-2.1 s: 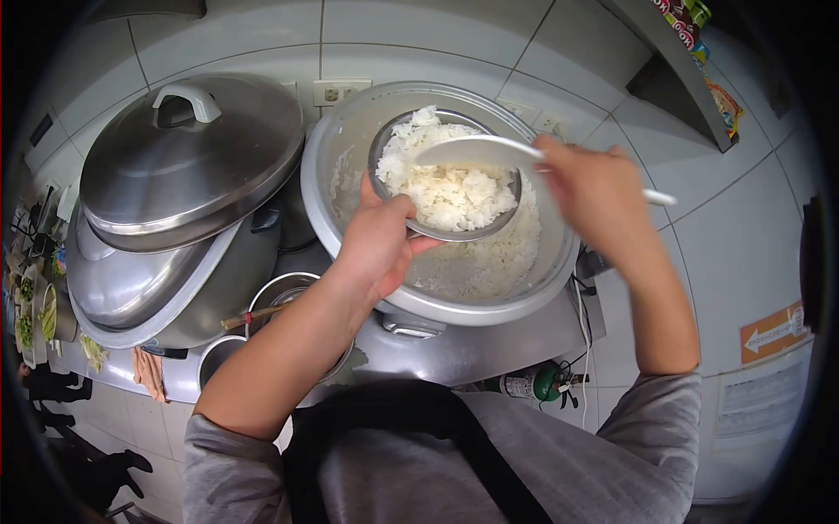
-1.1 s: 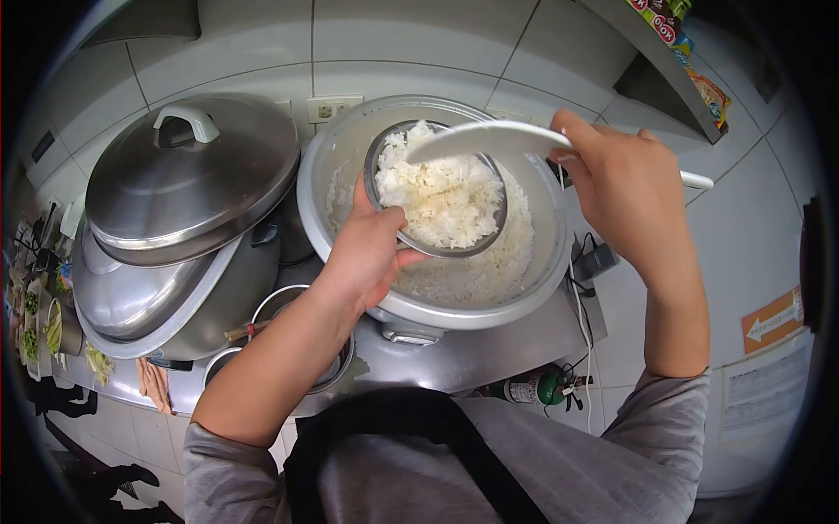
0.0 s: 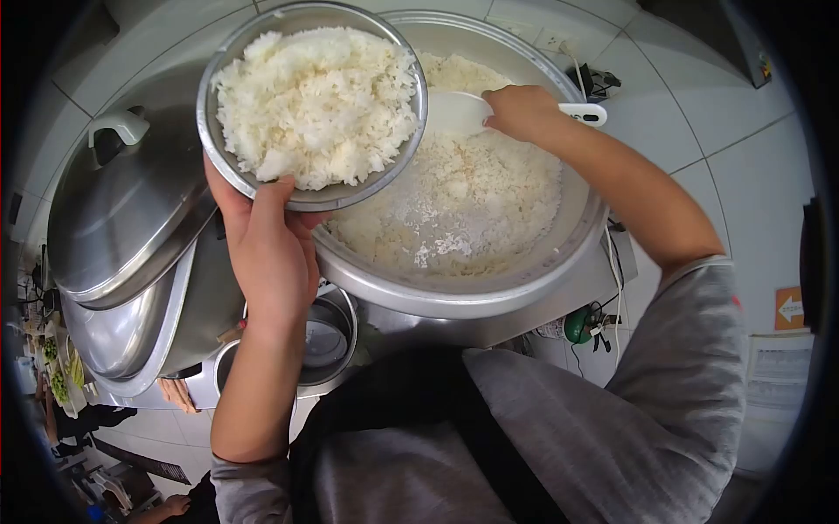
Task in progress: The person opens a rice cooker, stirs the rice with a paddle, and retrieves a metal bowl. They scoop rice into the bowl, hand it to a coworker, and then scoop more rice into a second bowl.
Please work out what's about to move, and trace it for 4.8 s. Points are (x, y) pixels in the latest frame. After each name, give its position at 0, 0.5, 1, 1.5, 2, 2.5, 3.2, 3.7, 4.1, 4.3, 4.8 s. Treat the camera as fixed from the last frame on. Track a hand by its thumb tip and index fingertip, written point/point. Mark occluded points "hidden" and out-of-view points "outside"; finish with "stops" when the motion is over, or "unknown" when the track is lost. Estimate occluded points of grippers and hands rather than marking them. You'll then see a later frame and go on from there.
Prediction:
white plastic rice paddle: (475, 114) (415, 233) (529, 90) (448, 52) (451, 235) (483, 28) (436, 80) (588, 126) (598, 244) (590, 217) (473, 63)
small steel bowl: (312, 106) (301, 111) (306, 81) (330, 203) (255, 258) (114, 482) outside (142, 508) (131, 399) (123, 386) (132, 449)
small steel bowl: (228, 367) (228, 367) (228, 367) (228, 367) (228, 367) (228, 367) (228, 367) (228, 367) (228, 367) (228, 367) (251, 418)
left hand: (281, 175)/(237, 122) (282, 179)/(223, 135) (308, 171)/(256, 102) (236, 287)/(211, 199) (161, 291)/(214, 250) (156, 272)/(221, 218) (172, 353)/(200, 278) (153, 493)/(146, 456) (131, 412)/(136, 404) (137, 404)/(140, 399) (251, 438)/(242, 424)
right hand: (491, 123)/(494, 104) (440, 243)/(439, 225) (570, 141)/(552, 130) (486, 61)/(473, 44) (484, 247)/(478, 219) (556, 98)/(518, 68) (516, 143)/(477, 55) (594, 196)/(572, 145) (586, 299)/(580, 268) (591, 267)/(589, 222) (504, 65)/(503, 51)

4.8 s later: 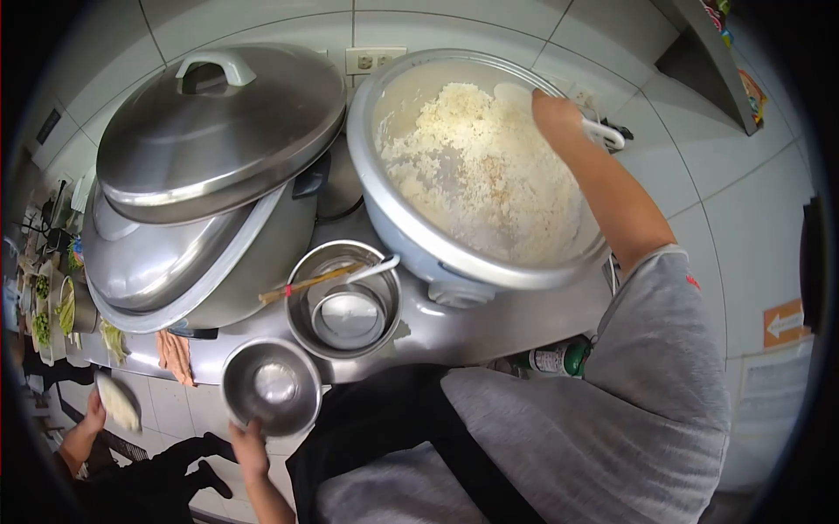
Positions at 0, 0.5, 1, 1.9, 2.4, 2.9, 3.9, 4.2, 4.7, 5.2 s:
white plastic rice paddle: (522, 105) (505, 112) (436, 197) (476, 104) (466, 155) (486, 244) (505, 111) (501, 126) (513, 100) (505, 84)
small steel bowl: (271, 388) (402, 87) (376, 64) (370, 80) (379, 80) (415, 82) (489, 108) (482, 116) (477, 115) (490, 120)
left hand: (257, 416)/(248, 402) (370, 176)/(335, 143) (392, 116)/(320, 101) (386, 122)/(324, 102) (393, 121)/(332, 101) (412, 123)/(346, 75) (462, 126)/(436, 75) (461, 144)/(428, 88) (455, 151)/(420, 97) (459, 150)/(430, 105)
right hand: (546, 109)/(546, 98) (536, 136)/(531, 124) (472, 178)/(476, 177) (505, 119)/(499, 105) (503, 172)/(494, 164) (520, 255)/(508, 242) (575, 119)/(564, 104) (555, 126)/(555, 103) (555, 98)/(547, 82) (541, 91)/(541, 73)

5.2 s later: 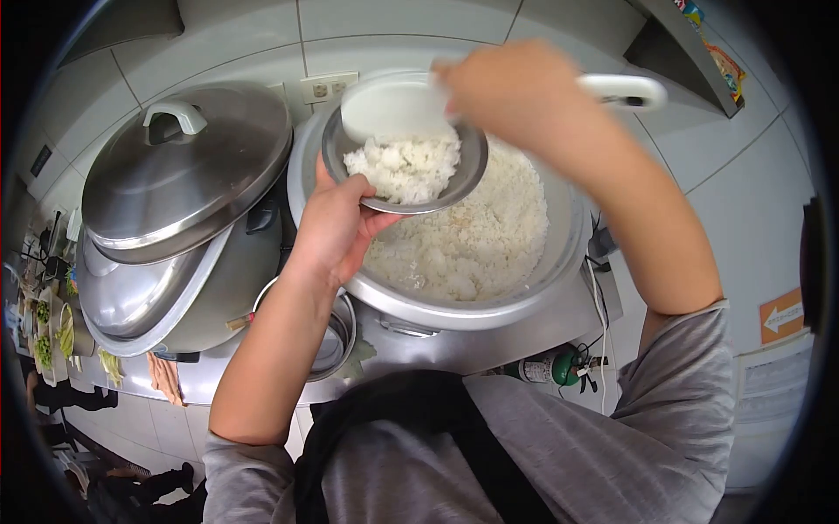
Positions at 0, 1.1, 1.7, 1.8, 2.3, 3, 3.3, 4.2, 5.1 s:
white plastic rice paddle: (413, 105) (455, 261) (479, 109) (471, 96) (424, 157) (477, 61) (468, 70) (470, 275) (476, 71)
small steel bowl: (405, 144) (333, 139) (411, 160) (413, 160) (398, 147) (404, 157) (387, 148) (343, 147) (394, 149)
left hand: (372, 181)/(352, 136) (327, 176)/(285, 139) (380, 187)/(358, 136) (381, 188)/(355, 139) (374, 184)/(342, 130) (375, 191)/(349, 143) (361, 183)/(336, 125) (334, 183)/(292, 136) (365, 184)/(341, 126)
right hand: (450, 105)/(453, 85) (470, 266)/(466, 249) (521, 152)/(510, 125) (531, 128)/(518, 90) (494, 170)/(488, 141) (528, 87)/(517, 45) (495, 100)/(501, 90) (489, 282)/(493, 268) (531, 116)/(524, 98)

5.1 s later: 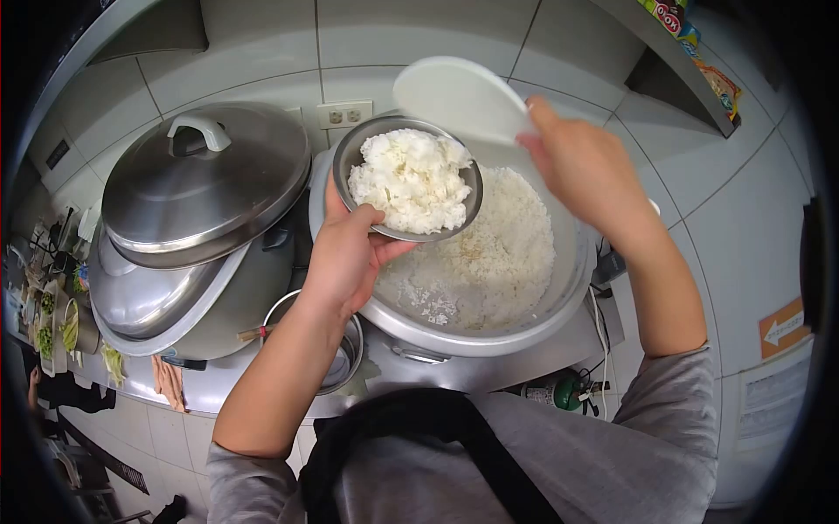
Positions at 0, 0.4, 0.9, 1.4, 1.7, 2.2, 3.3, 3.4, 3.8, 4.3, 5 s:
white plastic rice paddle: (482, 107) (448, 137) (505, 162) (499, 179) (498, 259) (474, 294) (480, 156) (455, 166) (478, 160) (426, 286) (495, 125)
small steel bowl: (408, 178) (427, 177) (373, 173) (353, 175) (351, 180) (345, 181) (416, 195) (416, 191) (361, 170) (354, 172) (394, 182)
left hand: (381, 209)/(359, 155) (393, 211)/(371, 158) (352, 212)/(321, 158) (343, 212)/(304, 167) (343, 213)/(306, 171) (337, 212)/(302, 178) (398, 234)/(359, 175) (397, 231)/(356, 174) (348, 219)/(312, 174) (335, 215)/(301, 178) (376, 223)/(332, 166)
right hand: (532, 149)/(525, 133) (495, 158)/(504, 137) (533, 161)/(529, 152) (509, 190)/(517, 176) (539, 256)/(535, 251) (489, 300)/(500, 291) (523, 207)/(521, 174) (512, 207)/(513, 172) (497, 165)/(495, 160) (454, 277)/(451, 268) (516, 186)/(515, 181)

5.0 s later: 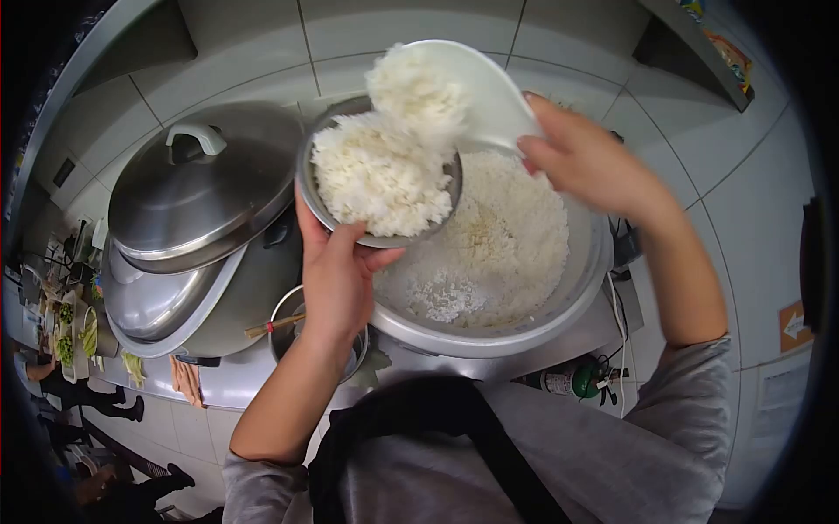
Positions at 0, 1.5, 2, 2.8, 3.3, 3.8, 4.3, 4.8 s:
white plastic rice paddle: (482, 102) (408, 251) (438, 283) (401, 106) (364, 132) (489, 214) (295, 211) (500, 107)
small steel bowl: (379, 172) (340, 155) (317, 167) (359, 169) (336, 209) (226, 223) (208, 252) (173, 478)
left hand: (361, 217)/(316, 161) (330, 211)/(273, 168) (327, 214)/(288, 176) (330, 218)/(286, 165) (292, 293)/(246, 216) (229, 273)/(194, 201) (226, 298)/(193, 238) (186, 523)/(170, 518)
right hand: (510, 167)/(510, 161) (437, 237)/(432, 212) (468, 279)/(468, 263) (479, 127)/(465, 104) (456, 164)/(441, 128) (583, 213)/(490, 171) (372, 265)/(317, 189) (518, 196)/(498, 171)

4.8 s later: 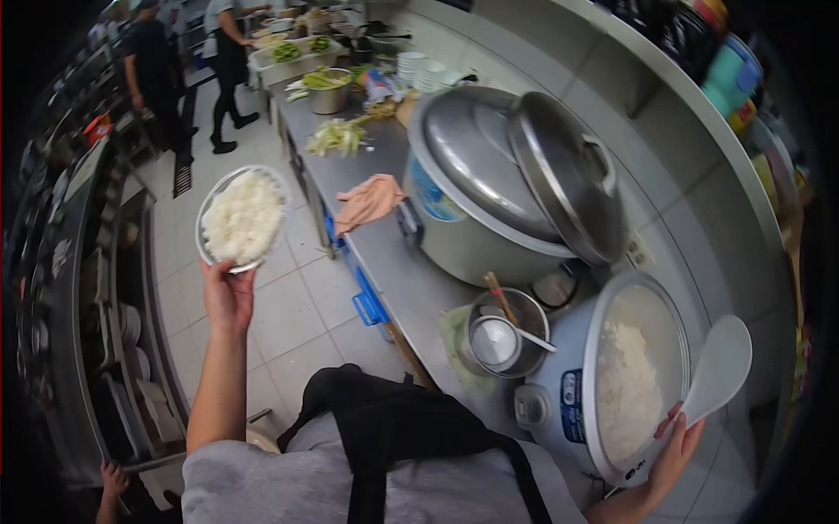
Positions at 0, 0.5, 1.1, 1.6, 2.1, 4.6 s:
white plastic rice paddle: (712, 380) (482, 274) hidden hidden hidden (224, 372)
small steel bowl: (244, 219) (80, 347) (56, 306) (56, 306) (56, 306) hidden
left hand: (225, 259)/(211, 232) (82, 347)/(79, 364) (75, 360)/(71, 360) (64, 305)/(64, 301) (34, 244)/(34, 245) (97, 208)/(97, 208)
right hand: (682, 412)/(685, 396) (465, 324)/(477, 304) (328, 224)/(335, 216) (257, 182)/(262, 181) (235, 269)/(241, 267) (213, 387)/(223, 387)

